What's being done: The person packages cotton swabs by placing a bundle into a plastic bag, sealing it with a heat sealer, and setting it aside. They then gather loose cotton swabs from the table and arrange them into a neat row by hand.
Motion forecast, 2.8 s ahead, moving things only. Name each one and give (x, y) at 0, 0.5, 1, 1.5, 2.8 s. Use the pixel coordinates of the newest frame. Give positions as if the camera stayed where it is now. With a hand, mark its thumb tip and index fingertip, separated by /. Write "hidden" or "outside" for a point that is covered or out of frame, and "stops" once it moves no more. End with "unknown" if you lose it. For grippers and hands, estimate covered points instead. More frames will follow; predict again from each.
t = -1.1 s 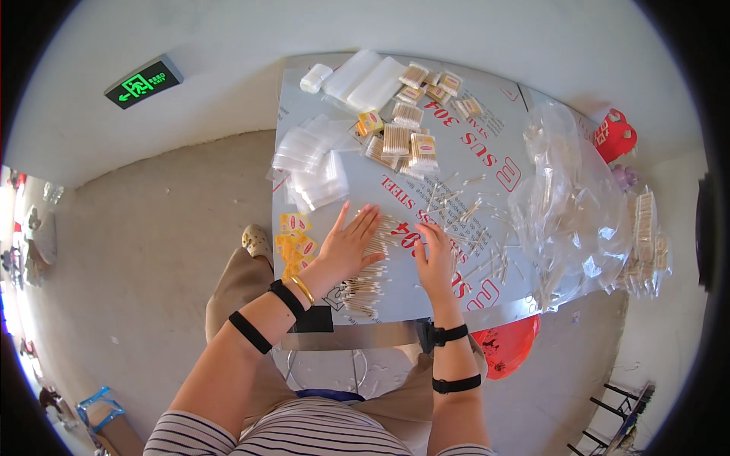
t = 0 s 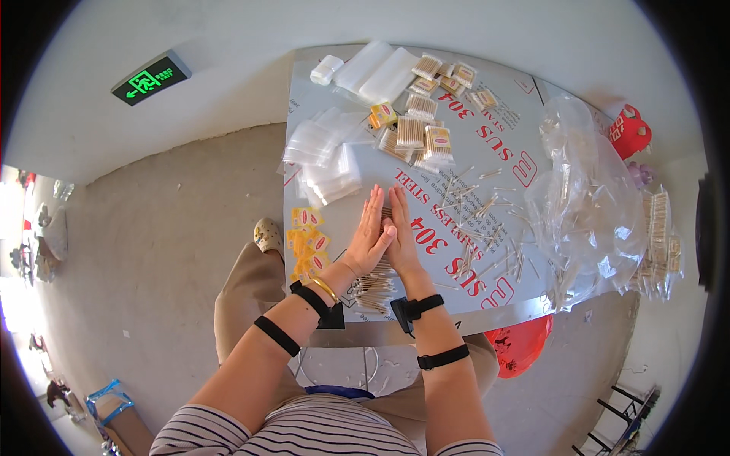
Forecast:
left hand: (397, 231)/(382, 189) (388, 266)/(389, 233) (380, 299)/(384, 261) (370, 288)/(360, 247) (378, 303)/(363, 265)
right hand: (388, 218)/(394, 189) (423, 270)/(428, 241) (424, 294)/(429, 268) (402, 298)/(411, 272) (390, 226)/(388, 202)

